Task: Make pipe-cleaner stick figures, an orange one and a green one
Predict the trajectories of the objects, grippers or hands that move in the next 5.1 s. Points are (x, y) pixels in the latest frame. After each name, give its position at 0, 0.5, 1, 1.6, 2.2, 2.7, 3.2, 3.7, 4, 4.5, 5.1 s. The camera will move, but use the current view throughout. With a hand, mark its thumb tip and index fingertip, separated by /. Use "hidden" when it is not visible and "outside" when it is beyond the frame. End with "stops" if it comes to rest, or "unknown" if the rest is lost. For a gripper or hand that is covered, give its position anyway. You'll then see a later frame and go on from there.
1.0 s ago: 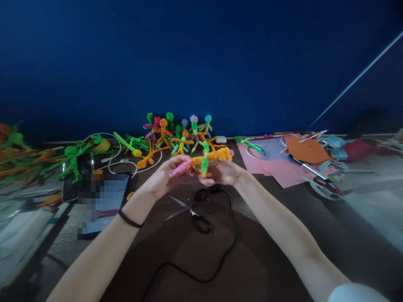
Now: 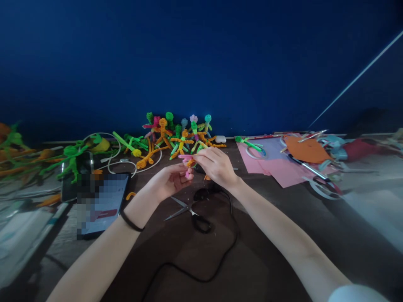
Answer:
orange pipe-cleaner figure with green arms and pink legs: (191, 159) (184, 147) (190, 144) (192, 152) (186, 144) (191, 144) (197, 150) (198, 144) (201, 142) (216, 163) (212, 164)
left hand: (188, 170)/(189, 165) (184, 170)/(184, 160) (182, 171)/(184, 161) (185, 167)/(185, 164) (179, 167)/(183, 155) (185, 167)/(187, 157) (185, 160)/(187, 163) (185, 157)/(184, 161) (186, 158)/(184, 164) (195, 172)/(196, 181) (194, 171)/(196, 174)
right hand: (198, 161)/(193, 162) (194, 164)/(195, 169) (195, 160)/(198, 169) (202, 157)/(192, 154) (197, 161)/(199, 165) (197, 164)/(201, 165) (194, 164)/(196, 168) (194, 160)/(197, 163) (194, 163)/(201, 166) (199, 175)/(202, 170) (199, 164)/(198, 162)

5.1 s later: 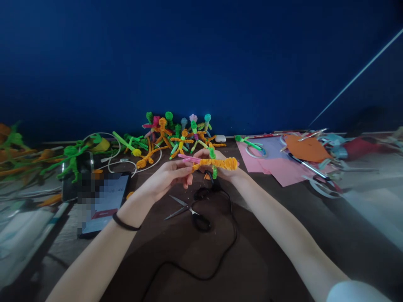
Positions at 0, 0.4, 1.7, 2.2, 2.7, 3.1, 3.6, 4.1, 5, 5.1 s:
orange pipe-cleaner figure with green arms and pink legs: (212, 163) (209, 166) (191, 161) (197, 148) (195, 144) (195, 143) (196, 144) (199, 145) (198, 145) (193, 144)
left hand: (194, 170)/(196, 172) (195, 172)/(194, 174) (197, 171)/(198, 169) (195, 168)/(196, 165) (194, 165)/(194, 156) (195, 166)/(197, 165) (194, 166)/(196, 167) (194, 167)/(197, 168) (193, 167)/(195, 166) (191, 165)/(192, 164)
right hand: (199, 163)/(197, 161) (207, 150)/(206, 153) (195, 162)/(197, 163) (197, 160)/(195, 161) (199, 157)/(196, 161) (196, 158)/(195, 157) (194, 157)/(193, 158) (192, 158)/(195, 164) stops

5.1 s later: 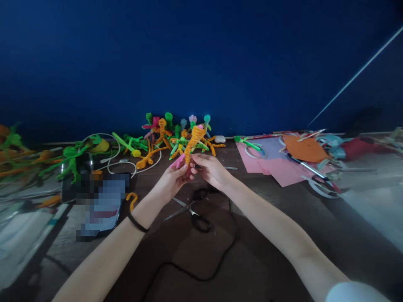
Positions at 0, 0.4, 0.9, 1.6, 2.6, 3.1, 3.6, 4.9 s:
orange pipe-cleaner figure with green arms and pink legs: (192, 145) (198, 147) (187, 156) (176, 156) (174, 157) (175, 158) (182, 146) (172, 152)
left hand: (191, 166)/(192, 164) (190, 167)/(190, 162) (185, 161)/(182, 158) (181, 161)/(180, 164) (185, 168)/(182, 160) (179, 162)/(174, 171) (172, 154)/(177, 149) (183, 161)/(181, 164)
right hand: (193, 158)/(191, 163) (192, 159)/(191, 160) (185, 170)/(185, 173) (186, 176)/(185, 172) (184, 174)/(185, 168) (190, 167)/(193, 168) (193, 157)/(196, 158) (183, 170)/(184, 173)

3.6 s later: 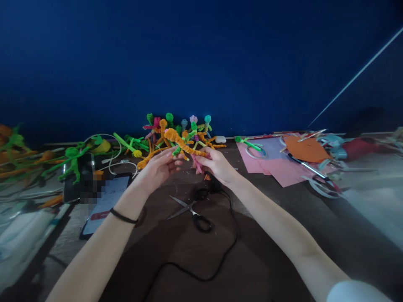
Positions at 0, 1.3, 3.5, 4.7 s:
orange pipe-cleaner figure with green arms and pink legs: (183, 146) (173, 152) (195, 151) (190, 151)
short orange pipe cleaner: (135, 202) (135, 202) hidden (183, 158)
left hand: (174, 154)/(179, 149) (185, 161)/(182, 164) unknown
right hand: (194, 157)/(198, 158) (185, 170)/(185, 173) (195, 157)/(195, 162) (190, 165)/(191, 159)

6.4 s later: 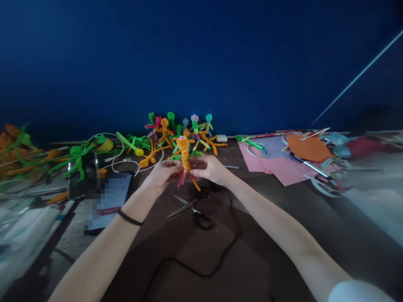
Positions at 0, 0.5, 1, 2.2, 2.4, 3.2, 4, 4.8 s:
orange pipe-cleaner figure with green arms and pink legs: (185, 157) (185, 157) (187, 154) (201, 147) (201, 147) (201, 147) (201, 145) (193, 149)
short orange pipe cleaner: (195, 185) (199, 184) (195, 180) (192, 184) (198, 180) (192, 164) (194, 162) (181, 187)
left hand: (188, 169)/(182, 167) (189, 168)/(183, 165) (189, 165)/(182, 162) (194, 174)/(193, 186) (202, 179)/(202, 188) (188, 173)/(192, 173) (193, 168)/(196, 167) (195, 172)/(190, 177)
right hand: (189, 174)/(183, 165) (188, 174)/(186, 165) (186, 172)/(185, 168) (195, 155)/(197, 158) (194, 156)/(197, 160) (195, 157)/(195, 160) (196, 154)/(199, 161) (191, 162)/(193, 167)

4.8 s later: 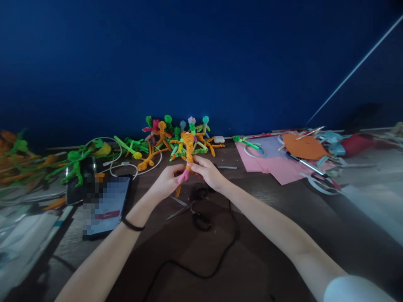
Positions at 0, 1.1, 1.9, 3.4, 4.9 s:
orange pipe-cleaner figure with green arms and pink legs: (190, 152) (189, 152) (199, 147) stops
short orange pipe cleaner: (179, 190) (183, 165) (194, 165) stops
left hand: (192, 174)/(187, 179) (180, 164)/(178, 170) (194, 175)/(197, 176) (196, 175)/(197, 179) (195, 174)/(197, 174)
right hand: (188, 164)/(190, 169) (189, 166)/(195, 172) (195, 155)/(197, 162) stops

